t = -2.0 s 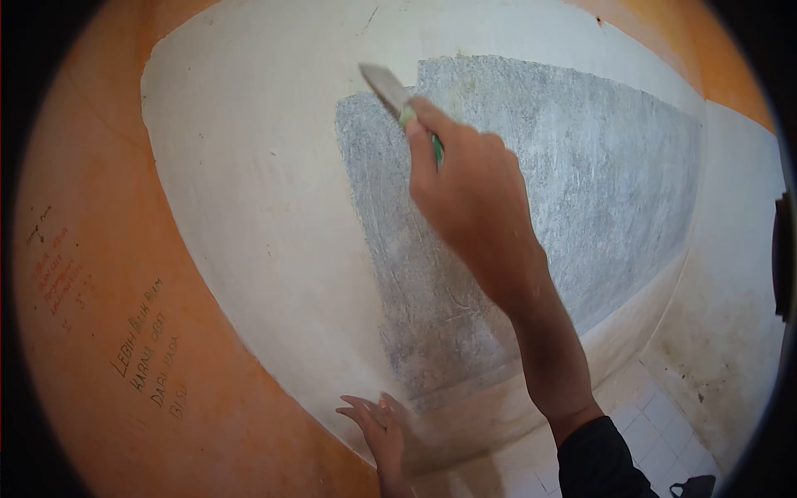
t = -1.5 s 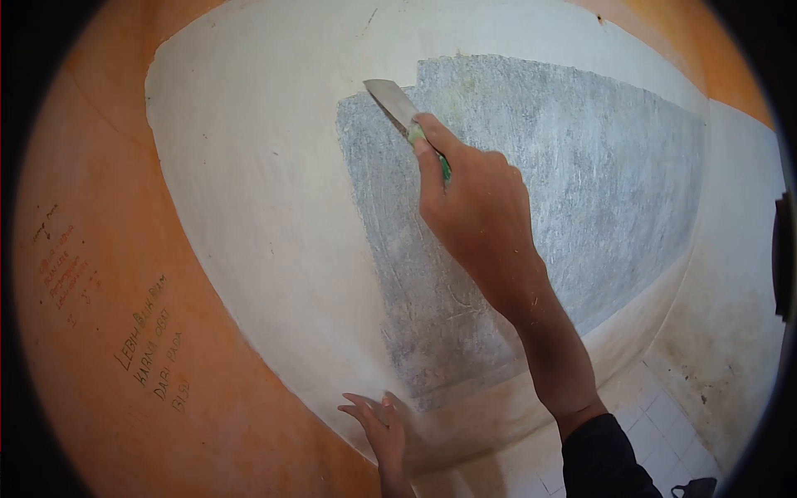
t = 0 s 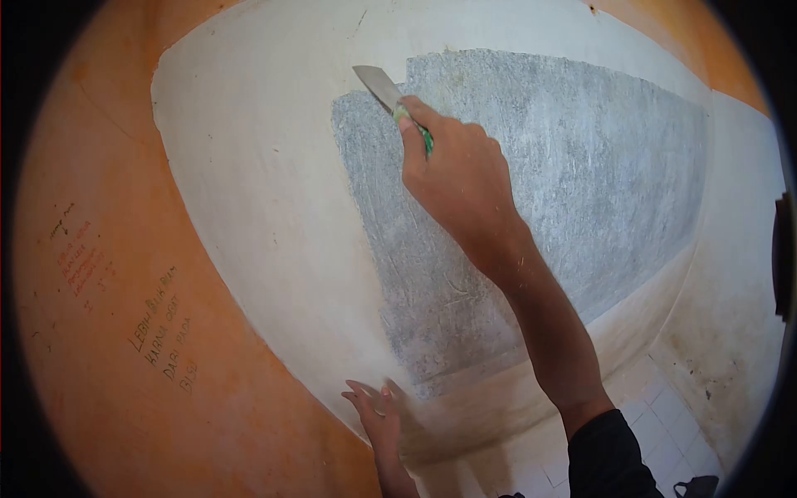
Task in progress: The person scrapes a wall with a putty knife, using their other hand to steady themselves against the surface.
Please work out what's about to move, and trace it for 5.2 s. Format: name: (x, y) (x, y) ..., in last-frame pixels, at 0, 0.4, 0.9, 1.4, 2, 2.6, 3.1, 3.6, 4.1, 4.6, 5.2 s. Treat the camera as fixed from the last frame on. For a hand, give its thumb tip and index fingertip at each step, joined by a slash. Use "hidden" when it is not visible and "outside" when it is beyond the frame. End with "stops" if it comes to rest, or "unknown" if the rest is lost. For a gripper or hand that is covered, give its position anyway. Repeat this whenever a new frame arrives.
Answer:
putty knife with green handle: (398, 110) (400, 115) (399, 112) (393, 105) (430, 144) (428, 112) (425, 111) (430, 112) (435, 135) (445, 161) (430, 139)
right hand: (411, 128)/(413, 115) (411, 123)/(412, 110) (410, 123)/(412, 110) (404, 126)/(406, 119) (432, 169)/(437, 136) (432, 140)/(435, 116) (428, 134)/(435, 116) (439, 138)/(442, 115) (446, 157)/(453, 131) (452, 158)/(441, 188) (443, 126)/(425, 162)

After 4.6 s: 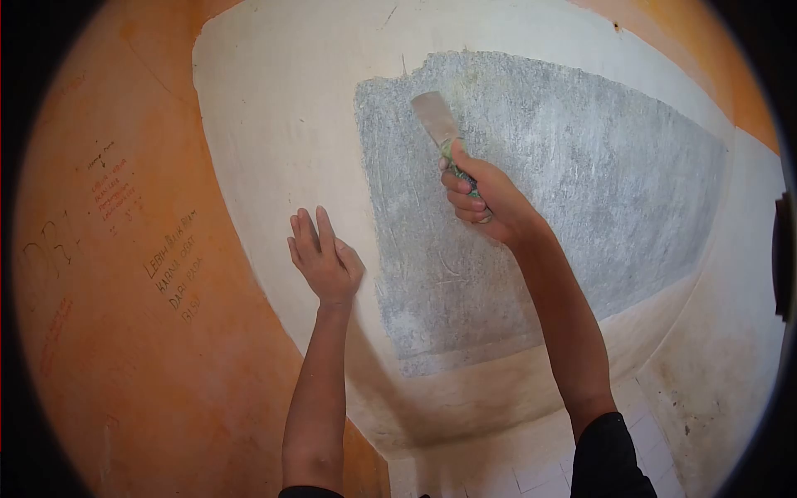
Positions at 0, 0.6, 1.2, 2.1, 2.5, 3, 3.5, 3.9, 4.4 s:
putty knife with green handle: (448, 147) (436, 126) (430, 119) (431, 102) (438, 127) (443, 105) (434, 126) (430, 91) (423, 108)
right hand: (455, 145)/(442, 171) (450, 116)/(430, 145) (437, 110)/(418, 133) (438, 96)/(421, 115) (445, 119)/(431, 141) (452, 95)/(439, 120) (445, 120)/(426, 145) (438, 96)/(420, 124) (438, 98)/(415, 127)

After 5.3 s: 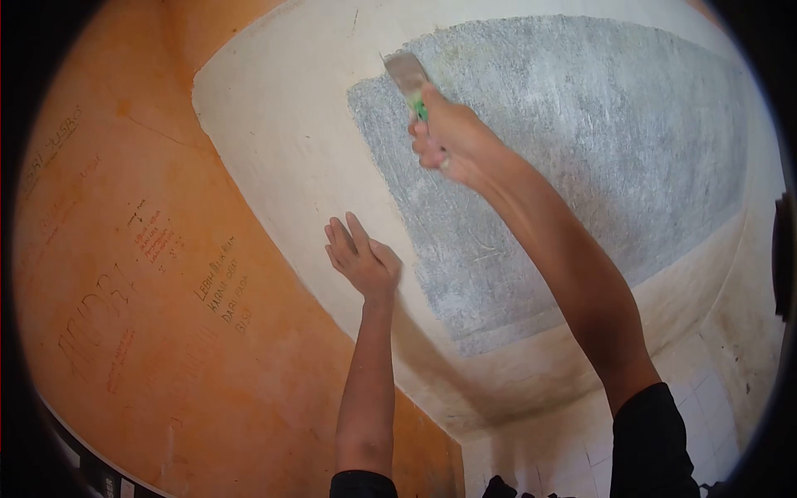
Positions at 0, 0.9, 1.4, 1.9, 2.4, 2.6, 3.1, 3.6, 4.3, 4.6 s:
putty knife with green handle: (417, 97) (420, 87) (423, 86) (430, 86) (403, 83) (404, 80) (404, 87) (407, 85) (424, 149) (420, 165)
right hand: (425, 86)/(414, 114) (427, 76)/(420, 98) (431, 74)/(423, 99) (437, 72)/(431, 101) (409, 82)/(393, 108) (406, 76)/(390, 101) (411, 91)/(401, 115) (418, 80)/(409, 104) (438, 133)/(415, 168) (444, 166)/(421, 185)

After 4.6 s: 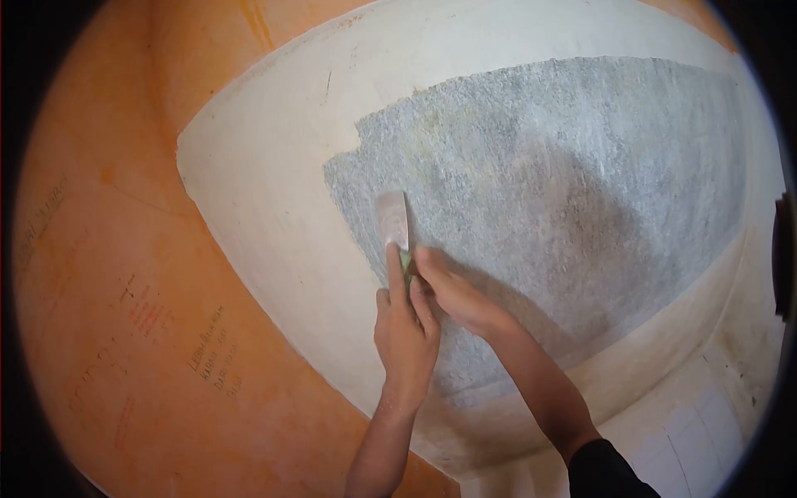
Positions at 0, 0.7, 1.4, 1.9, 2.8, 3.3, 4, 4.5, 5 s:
putty knife with green handle: (398, 247) (419, 153) (415, 261) (338, 194) (336, 220) (333, 209) (320, 193) (323, 191) (338, 206)
left hand: (418, 285)/(390, 251) (438, 190)/(418, 162) (428, 278)/(400, 266) (351, 209)/(332, 204) (339, 232)/(330, 214) (342, 225)/(332, 222) (324, 213)/(321, 204) (330, 212)/(324, 204) (345, 224)/(337, 211)
right hand: (422, 249)/(401, 263) (551, 355)/(586, 320) (566, 372)/(583, 334) (564, 361)/(588, 331) stops

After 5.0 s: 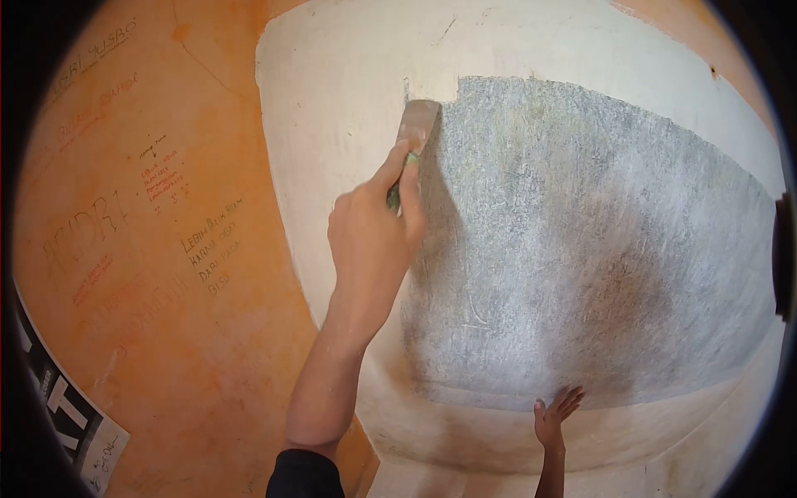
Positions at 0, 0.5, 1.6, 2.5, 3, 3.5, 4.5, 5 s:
putty knife with green handle: (410, 149) (412, 144) (446, 128) (449, 122) (441, 143) (433, 139) (401, 161) (417, 137)
left hand: (409, 170)/(405, 154) (412, 167)/(408, 147) (452, 142)/(443, 120) (462, 144)/(452, 128) (455, 171)/(451, 155) (437, 157)/(432, 142) (405, 181)/(408, 161) (425, 160)/(421, 144)

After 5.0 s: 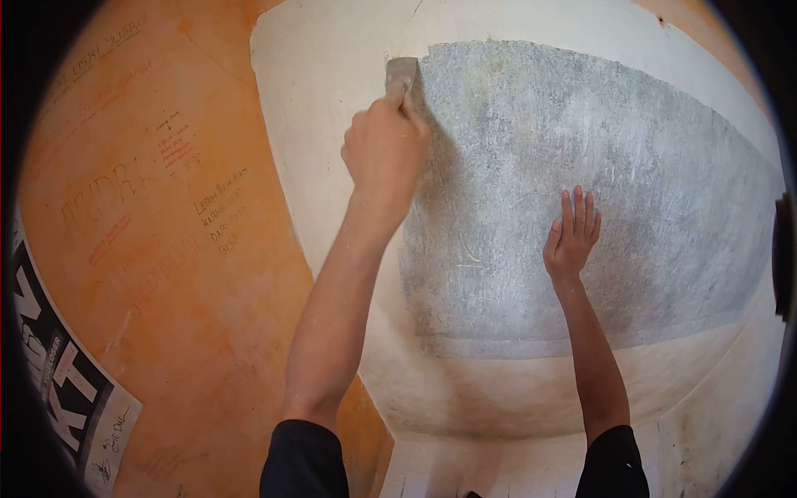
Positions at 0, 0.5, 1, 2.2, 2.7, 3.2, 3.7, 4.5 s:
putty knife with green handle: (398, 90) (396, 97) (401, 98) (383, 76) (412, 90) (423, 92) (437, 111) (410, 77)
left hand: (407, 105)/(403, 96) (400, 111)/(394, 103) (403, 104)/(398, 95) (386, 91)/(382, 84) (421, 109)/(417, 97) (431, 109)/(423, 99) (449, 126)/(442, 119) (418, 98)/(412, 92)

